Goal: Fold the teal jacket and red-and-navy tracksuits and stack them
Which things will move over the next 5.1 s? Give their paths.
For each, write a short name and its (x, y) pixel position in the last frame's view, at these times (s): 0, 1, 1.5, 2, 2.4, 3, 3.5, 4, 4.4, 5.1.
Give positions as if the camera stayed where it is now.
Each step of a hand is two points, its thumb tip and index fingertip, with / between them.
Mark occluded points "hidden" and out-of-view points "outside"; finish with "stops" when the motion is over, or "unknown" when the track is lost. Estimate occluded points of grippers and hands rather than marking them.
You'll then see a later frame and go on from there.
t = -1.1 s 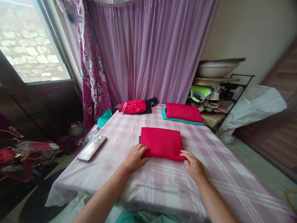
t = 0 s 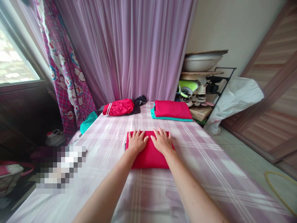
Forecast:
folded red tracksuit garment: (150, 151) (149, 149) (152, 138) (173, 96) (171, 106) stops
red-and-navy zip jacket: (119, 108) (119, 108) (119, 108) (119, 108) (119, 108) (119, 108) (120, 106) (124, 118) (128, 128) (139, 135)
left hand: (147, 137)/(146, 132) (130, 148)/(128, 147) (140, 133)/(141, 129) (160, 97)/(158, 94) (148, 116)/(146, 113) (124, 114)/(121, 109) (118, 108)/(117, 109) (139, 127)/(140, 129) (147, 140)/(146, 142) (139, 114)/(140, 115)
right hand: (153, 135)/(153, 129) (168, 148)/(171, 151) (166, 134)/(165, 134) (187, 95)/(190, 94) (172, 101)/(175, 97) (166, 132)/(164, 130) (167, 133)/(165, 133) (168, 133)/(165, 134) (169, 140)/(166, 139) (173, 141)/(169, 141)

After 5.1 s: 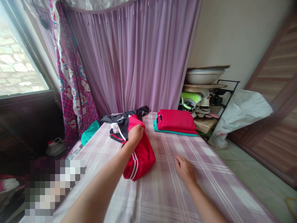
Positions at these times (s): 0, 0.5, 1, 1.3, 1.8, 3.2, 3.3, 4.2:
red-and-navy zip jacket: (141, 151) (147, 142) (148, 143) (143, 149) (140, 155) (143, 163) (141, 162) (147, 155)
left hand: (141, 129)/(142, 129) (136, 141)/(138, 138) (131, 144)/(132, 146) (118, 151)/(120, 153) (112, 152)/(103, 145) (119, 140)/(112, 133) (119, 141)/(113, 134) (115, 116)/(114, 112)
right hand: (177, 159)/(173, 158) (179, 155)/(178, 151) (165, 151)/(163, 153) (165, 146)/(167, 142) (163, 139)/(166, 138) (147, 124)/(148, 122) unknown

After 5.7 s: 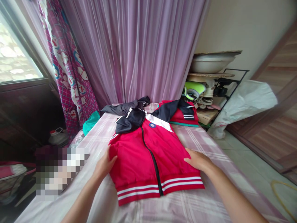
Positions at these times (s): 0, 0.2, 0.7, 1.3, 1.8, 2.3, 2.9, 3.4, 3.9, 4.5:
red-and-navy zip jacket: (150, 155) (147, 156) (146, 155) (153, 137) (151, 140) (152, 141) (148, 150) (148, 154) stops
left hand: (115, 154)/(110, 144) (105, 156)/(106, 144) (124, 134)/(126, 131) (117, 107)/(115, 109) (112, 127)/(110, 124) (131, 147)/(134, 138) (118, 174)/(113, 176) (121, 135)/(118, 133) (111, 120)/(109, 122) (121, 125)/(120, 127)
right hand: (185, 158)/(183, 152) (187, 167)/(184, 162) (169, 147)/(167, 148) (171, 149)/(167, 149) (171, 146)/(167, 147) (173, 179)/(165, 159) (179, 175)/(169, 175) (174, 139)/(172, 137) (172, 134)/(172, 135) (173, 134)/(173, 136)

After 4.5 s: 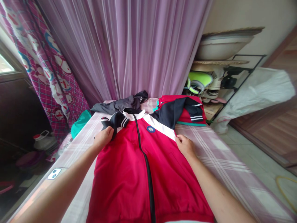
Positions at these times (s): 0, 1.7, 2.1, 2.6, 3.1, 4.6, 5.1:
red-and-navy zip jacket: (147, 164) (167, 150) (166, 148) (153, 151) (154, 152) stops
left hand: (112, 129)/(112, 131) (124, 122)/(122, 123) (106, 130)/(105, 136) (86, 125)/(80, 123) (103, 145)/(94, 138) (95, 170)/(90, 170) (90, 166)/(92, 159)
right hand: (176, 137)/(175, 138) (192, 119)/(199, 111) (176, 103)/(178, 103) (144, 90)/(145, 78) (188, 136)/(189, 136) unknown

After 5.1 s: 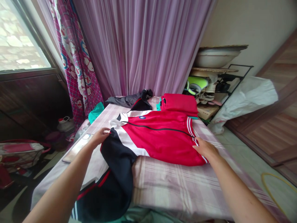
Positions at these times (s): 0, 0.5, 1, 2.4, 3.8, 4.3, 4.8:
red-and-navy zip jacket: (155, 134) (155, 135) (157, 139) hidden (153, 132) (153, 131) (151, 130)
left hand: (110, 134)/(110, 132) (122, 117)/(122, 116) (130, 112)/(127, 113) (133, 128)/(133, 125) stops
right hand: (194, 145)/(194, 140) (190, 121)/(189, 119) (187, 117)/(187, 117) unknown

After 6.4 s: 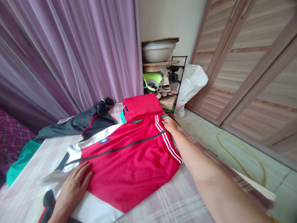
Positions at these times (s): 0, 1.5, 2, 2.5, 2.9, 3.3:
red-and-navy zip jacket: (124, 156) (123, 162) (132, 163) (135, 159) (121, 161) (125, 161)
left hand: (91, 174)/(91, 164) (100, 218)/(100, 204) (88, 195)/(91, 192) (83, 146)/(77, 148) (65, 148)/(59, 151) (92, 157)/(92, 150)
right hand: (161, 121)/(161, 125) (176, 159)/(181, 159) (186, 152)/(191, 152) (158, 120)/(159, 118) (151, 119)/(152, 118) (147, 122)/(147, 116)

